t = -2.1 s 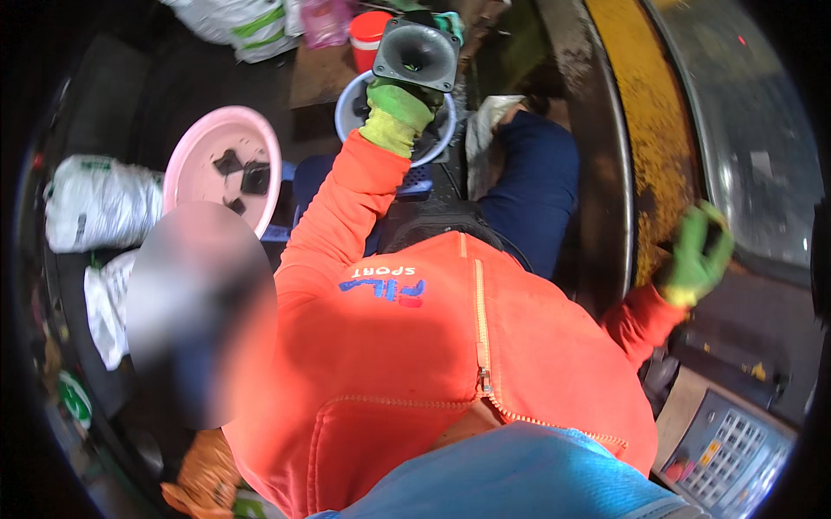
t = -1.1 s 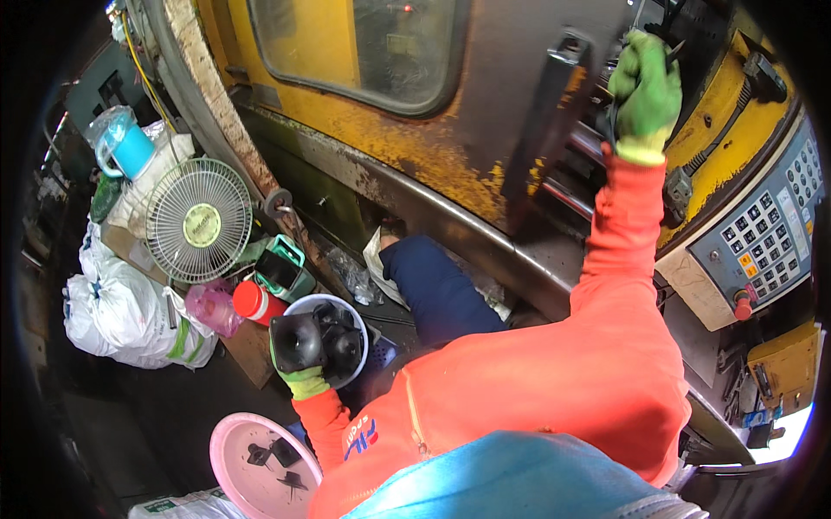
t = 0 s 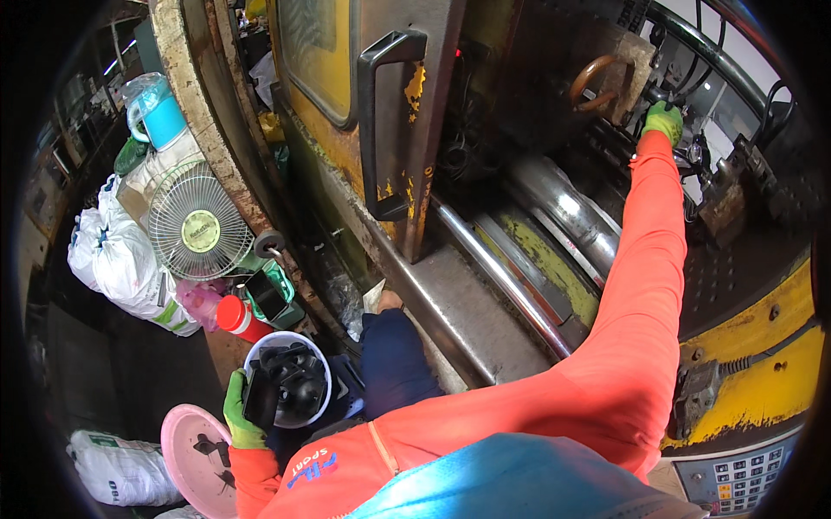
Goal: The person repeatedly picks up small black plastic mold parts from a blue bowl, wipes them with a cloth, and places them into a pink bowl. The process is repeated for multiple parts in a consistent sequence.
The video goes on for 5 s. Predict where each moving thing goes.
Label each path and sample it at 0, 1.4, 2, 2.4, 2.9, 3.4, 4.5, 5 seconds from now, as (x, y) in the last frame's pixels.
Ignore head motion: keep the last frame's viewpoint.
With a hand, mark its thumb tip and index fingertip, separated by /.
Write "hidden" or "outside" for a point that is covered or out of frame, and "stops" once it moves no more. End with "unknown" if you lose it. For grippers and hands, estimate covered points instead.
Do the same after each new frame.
black plastic horn part: (205, 445) (219, 476) (232, 408) (262, 413) (277, 377) (267, 388) (278, 399) (280, 399)
small green-handled trimming knife: hidden (408, 120) (466, 362) (557, 279) (617, 375) (641, 380) (653, 391) (652, 395)
yellow sliding machine door with window: (335, 78) (316, 64) (221, 224) (406, 211) (362, 302) (373, 374) stops
left hand: (237, 377)/(250, 371) (219, 469)/(218, 466) (220, 416)/(223, 404) (279, 410)/(261, 400) (264, 383)/(273, 363) (238, 397)/(249, 372) (243, 406)/(256, 380) (246, 404)/(260, 379)
right hand: (658, 97)/(661, 106) (377, 107)/(375, 104) (413, 299)/(427, 245) (592, 243)/(568, 215) (679, 370)/(667, 369) (709, 380)/(692, 369) (720, 402)/(710, 389) (721, 397)/(696, 410)

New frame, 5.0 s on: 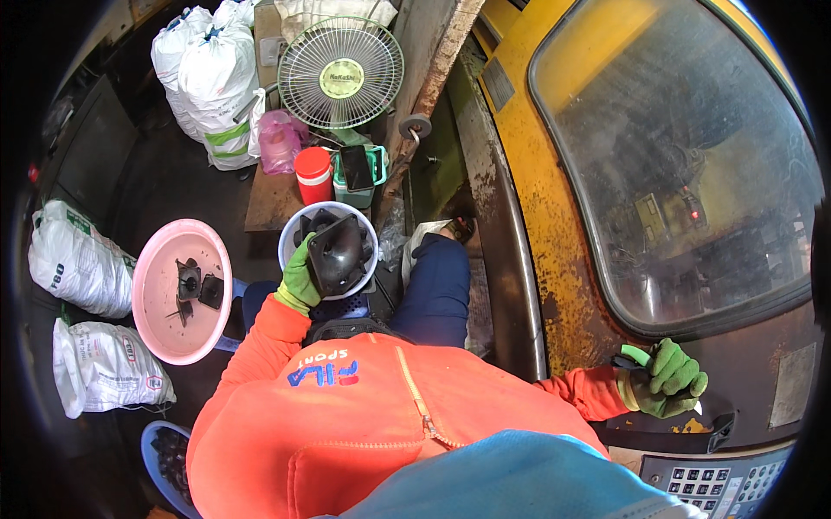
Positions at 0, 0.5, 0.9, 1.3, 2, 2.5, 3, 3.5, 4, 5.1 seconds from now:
black plastic horn part: (335, 254) (325, 244) (355, 220) (350, 239) (320, 267) (317, 261) (313, 237) (312, 249) (318, 256) (323, 259)
small green-handled trimming knife: (658, 372) (657, 374) (510, 254) (385, 274) (369, 262) (370, 267) (365, 274) (373, 301) (375, 228) (371, 255)
left hand: (308, 238)/(334, 225) (296, 227)/(322, 213) (349, 222)/(351, 187) (308, 214)/(328, 202) (300, 237)/(333, 230) (301, 241)/(328, 216) (306, 253)/(311, 189) (325, 273)/(293, 209) (342, 300)/(315, 212) (300, 240)/(335, 216)
right hand: (697, 396)/(682, 393) (689, 404)/(680, 395) (516, 243)/(516, 226) (377, 232)/(357, 224) (360, 257)/(352, 245) (358, 266)/(351, 250) (345, 263)/(336, 261) (352, 261)/(336, 285) (356, 243)/(338, 230) (362, 248)/(353, 234)

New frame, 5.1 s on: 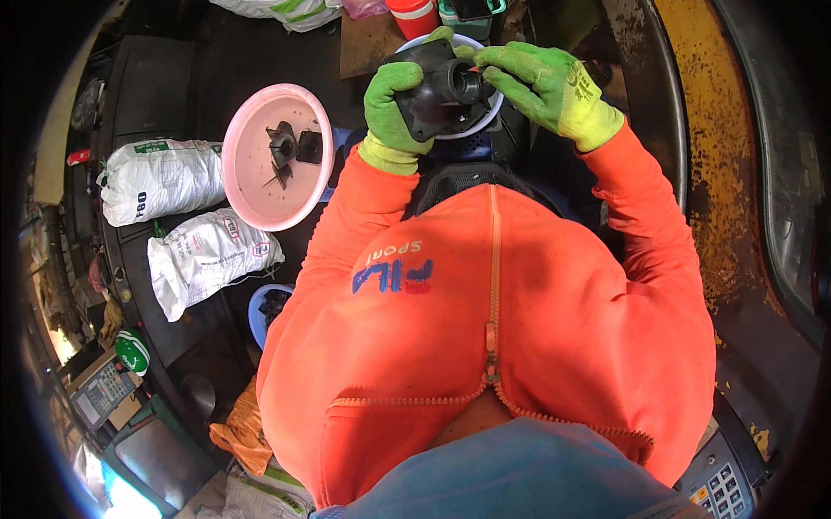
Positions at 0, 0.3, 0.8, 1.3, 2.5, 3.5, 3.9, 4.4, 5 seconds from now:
black plastic horn part: (438, 88) (418, 80) (411, 59) (412, 53) (328, 270) hidden hidden hidden hidden
black plastic horn part: hidden hidden hidden hidden hidden (461, 106) (463, 68) (461, 74) (473, 87)
small green-handled trimming knife: (504, 82) (500, 89) (498, 99) (500, 115) (507, 84) (535, 96) (505, 107) (512, 124) hidden
left hand: (402, 67)/(448, 36) (391, 74)/(441, 24) (402, 84)/outside (422, 86)/outside (329, 268)/(323, 267) (456, 96)/(452, 90) (461, 104)/(463, 95) (481, 84)/(460, 45) (505, 101)/(475, 50)
right hand: (491, 73)/(476, 56) (486, 86)/(472, 65) (482, 102)/(465, 81) (472, 95)/(455, 89) (492, 54)/(483, 59) (532, 58)/(520, 58) (490, 62)/(483, 64) (500, 71)/(476, 80) (447, 94)/(439, 62)

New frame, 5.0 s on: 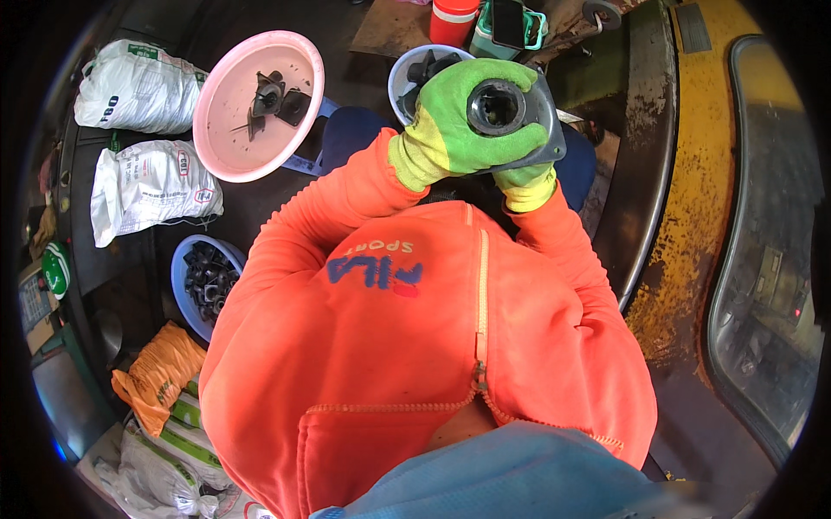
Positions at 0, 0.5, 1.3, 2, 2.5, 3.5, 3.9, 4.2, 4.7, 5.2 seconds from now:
black plastic horn part: (506, 114) (498, 125) (521, 118) (495, 163) (525, 124) (524, 118) (521, 127) (515, 153) (489, 179) (477, 105)
left hand: (528, 137)/(526, 83) (513, 150)/(531, 109) (539, 145)/(538, 93) (477, 193)/(525, 169) (534, 144)/(544, 96) (528, 143)/(545, 95) (533, 150)/(540, 100) (512, 182)/(543, 143) (464, 209)/(521, 196) (439, 42)/(488, 39)
right hand: (478, 109)/(481, 76) (468, 159)/(470, 111) (492, 112)/(500, 79) (458, 203)/(457, 130) (489, 119)/(501, 85) (484, 129)/(506, 86) (486, 124)/(491, 89) (478, 179)/(472, 138) (469, 147)/(460, 121) (520, 101)/(503, 88)

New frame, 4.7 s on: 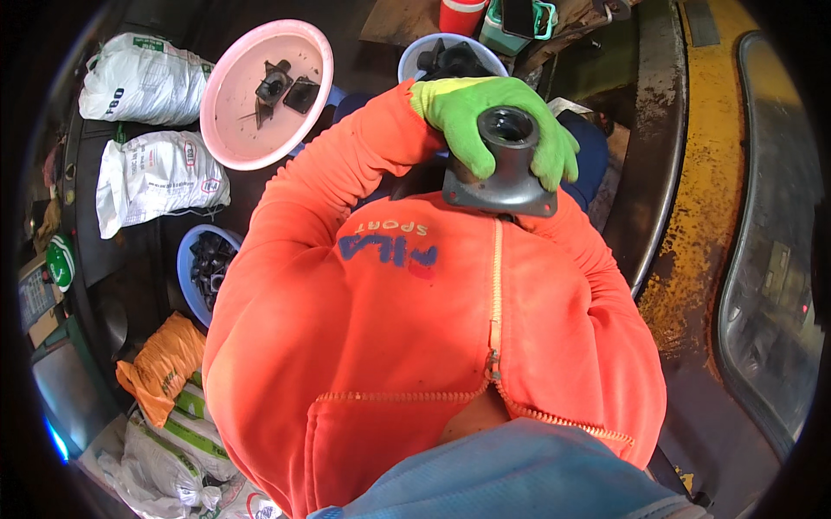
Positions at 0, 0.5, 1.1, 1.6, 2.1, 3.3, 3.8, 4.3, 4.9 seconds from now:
black plastic horn part: (504, 158) (489, 89) (469, 91) (466, 75) (476, 52) (474, 92) (461, 80) (470, 68) (471, 55)
small green-handled trimming knife: hidden (530, 137) (535, 105) (528, 116) (520, 125) (540, 104) (535, 102) (529, 117) (521, 129)
left hand: (478, 188)/(535, 176) (451, 26)/(499, 25) (466, 59)/(494, 52) (452, 53)/(493, 26) (470, 74)/(488, 1) (413, 23)/(500, 49) (435, 40)/(492, 43) (448, 58)/(506, 22) (458, 62)/outside
right hand: (482, 130)/(472, 105) (532, 86)/(514, 74) (522, 101)/(516, 82) (511, 111)/(505, 90) (503, 103)/(486, 96) (526, 100)/(505, 74) (523, 94)/(517, 74) (512, 110)/(507, 88) (502, 117)/(496, 100)

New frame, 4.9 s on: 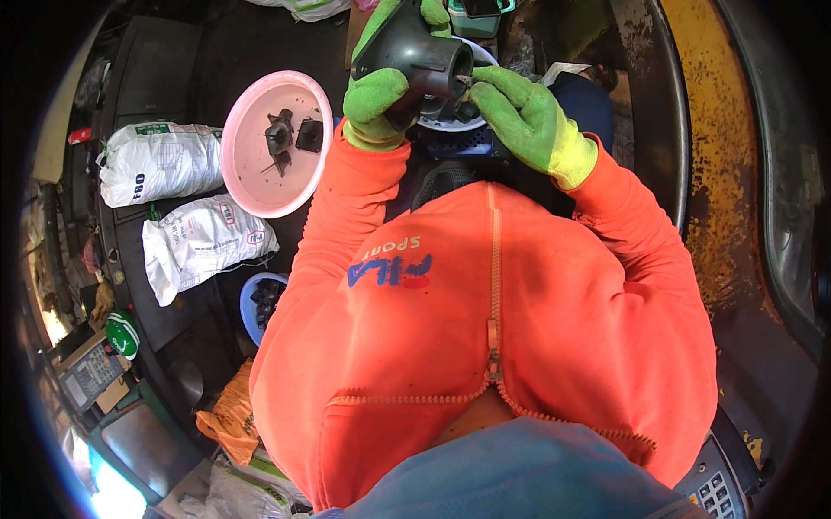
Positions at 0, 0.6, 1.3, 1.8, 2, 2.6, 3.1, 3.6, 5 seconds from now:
black plastic horn part: (412, 58) (424, 61) (318, 157) (254, 305) hidden hidden hidden hidden hidden
black plastic horn part: hidden hidden hidden hidden hidden (436, 96) (449, 72) (471, 68) (495, 76)
small green-handled trimming knife: (496, 108) (504, 144) (488, 84) (505, 72) (516, 76) (524, 75) (504, 102) hidden hidden
left hand: (392, 73)/outside (444, 101)/outside (295, 172)/(301, 152) (269, 294)/(268, 293) (270, 224)/(266, 215) (439, 98)/(430, 97) (459, 79)/(431, 43) (496, 77)/(466, 39) (526, 93)/(496, 46)
right hand: (473, 103)/(462, 89) (478, 93)/(451, 110) (472, 83)/(466, 73) (490, 73)/(480, 61) (500, 75)/(489, 62) (507, 56)/(505, 53) (481, 67)/(469, 70) (462, 89)/(456, 59) (485, 65)/(467, 46)

